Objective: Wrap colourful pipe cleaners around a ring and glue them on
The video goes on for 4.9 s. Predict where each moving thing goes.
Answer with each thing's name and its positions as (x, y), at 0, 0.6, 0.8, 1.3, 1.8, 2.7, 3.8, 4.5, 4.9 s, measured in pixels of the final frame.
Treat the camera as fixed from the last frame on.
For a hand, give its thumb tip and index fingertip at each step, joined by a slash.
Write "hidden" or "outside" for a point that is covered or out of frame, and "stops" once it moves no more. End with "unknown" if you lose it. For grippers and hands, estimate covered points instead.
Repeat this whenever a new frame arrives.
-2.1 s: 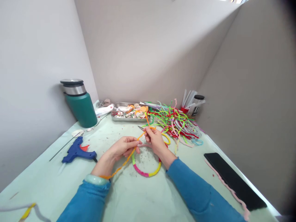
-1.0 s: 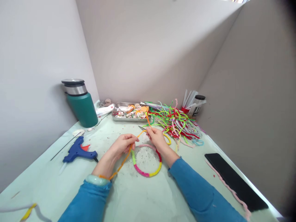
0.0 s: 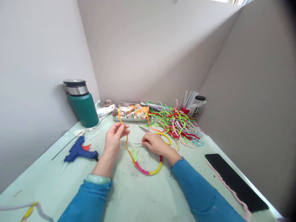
ring wrapped in colourful pipe cleaners: (148, 159) (146, 155) (145, 153) (143, 155) stops
orange pipe cleaner: (127, 139) (130, 132) (128, 134) (123, 133) (123, 132) (122, 132) (120, 134) (127, 132) (128, 126)
left hand: (124, 126)/(124, 125) (129, 133)/(132, 132) (130, 137)/(133, 136) (142, 140)/(141, 137) (141, 139)/(139, 137) (141, 137)/(138, 138) (135, 131)/(138, 137) (134, 140)/(136, 137) (137, 139)/(138, 141)
right hand: (143, 143)/(143, 144) (143, 137)/(143, 138) (143, 136)/(142, 134) (141, 138)/(141, 136) (141, 137)/(142, 136) (141, 137)/(139, 135) (142, 137)/(140, 137) stops

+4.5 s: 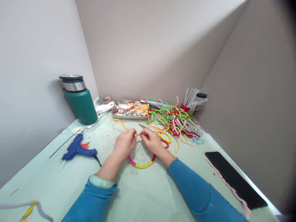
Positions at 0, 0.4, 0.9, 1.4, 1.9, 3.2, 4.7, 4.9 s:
ring wrapped in colourful pipe cleaners: (142, 151) (142, 152) (145, 156) (148, 160) (145, 155) (143, 154) (145, 156) (145, 158)
left hand: (134, 138)/(137, 135) (137, 137)/(138, 139) (139, 138)/(139, 140) (140, 139)/(139, 139) (141, 139)/(140, 139) (139, 138)/(138, 138) (137, 138)/(140, 140) (139, 140)/(141, 141)
right hand: (143, 136)/(140, 136) (142, 137)/(140, 137) (141, 140)/(139, 142) (142, 143)/(142, 143) (143, 136)/(143, 137) (142, 136)/(142, 137) (141, 140)/(140, 142) (141, 141)/(140, 143)

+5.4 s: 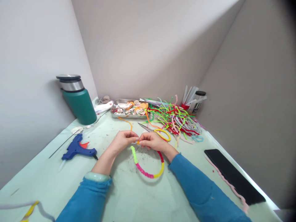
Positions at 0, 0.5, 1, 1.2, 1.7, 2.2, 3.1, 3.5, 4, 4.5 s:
ring wrapped in colourful pipe cleaners: (148, 160) (145, 155) (143, 153) (143, 154) (144, 152) (144, 152) (146, 156) (145, 159) (143, 158) (143, 153)
orange pipe cleaner: (131, 128) (132, 127) (132, 127) (132, 127) (130, 127) (125, 126) (125, 128) (130, 131) (142, 127) (139, 136)
left hand: (139, 139)/(138, 139) (140, 137)/(139, 139) (139, 136)/(136, 140) (140, 137)/(137, 140) (139, 139)/(136, 138) (132, 136)/(138, 135) (137, 139)/(137, 138) (136, 140)/(135, 139) (136, 138)/(137, 137) (138, 137)/(138, 137)
right hand: (140, 144)/(141, 145) (141, 136)/(142, 136) (139, 137)/(139, 135) (140, 136)/(139, 137) (141, 134)/(141, 135) (141, 136)/(141, 137) (139, 142)/(138, 142) (138, 143)/(137, 143) (139, 141)/(138, 138) (141, 136)/(139, 135)

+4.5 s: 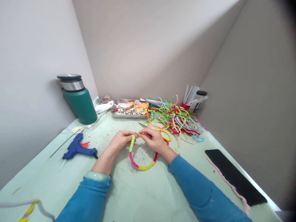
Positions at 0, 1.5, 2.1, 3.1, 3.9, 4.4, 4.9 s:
ring wrapped in colourful pipe cleaners: (143, 152) (144, 153) (147, 158) (148, 160) (145, 156) (144, 155) (144, 153)
orange pipe cleaner: (139, 136) (128, 125) (126, 128) (131, 127) (136, 128) (135, 129) (133, 126)
right hand: (141, 136)/(139, 135) (141, 137)/(139, 137) (140, 142)/(139, 143) (141, 141)/(140, 142) (141, 137)/(139, 135) (140, 137)/(139, 135) (141, 134)/(141, 134)

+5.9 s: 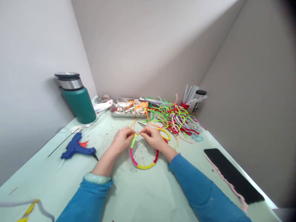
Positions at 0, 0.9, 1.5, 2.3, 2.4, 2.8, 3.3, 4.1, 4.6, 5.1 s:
ring wrapped in colourful pipe cleaners: (144, 151) (145, 153) (143, 155) (144, 158) (144, 158) (143, 153) (143, 150) (143, 151) (144, 155) (145, 157)
orange pipe cleaner: (132, 126) (126, 130) (126, 130) (125, 133) (125, 133) (125, 131) (126, 130) (132, 131) (131, 127) (135, 129)
left hand: (133, 135)/(136, 135) (137, 133)/(136, 128) (137, 135)/(137, 136) (135, 135)/(134, 137) (136, 136)/(133, 137) (136, 134)/(137, 134) (136, 133)/(136, 136) stops
right hand: (142, 134)/(141, 134) (140, 135)/(140, 136) (139, 138)/(139, 139) (137, 141)/(136, 139) (138, 141)/(135, 138) (140, 136)/(137, 135) (142, 132)/(141, 132) (142, 134)/(140, 133) (140, 138)/(138, 138) (140, 139)/(138, 140)

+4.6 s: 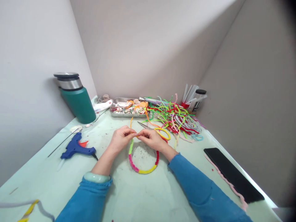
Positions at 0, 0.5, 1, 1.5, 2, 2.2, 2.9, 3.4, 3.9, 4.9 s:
orange pipe cleaner: (131, 127) (135, 129) (135, 133) (138, 137) stops

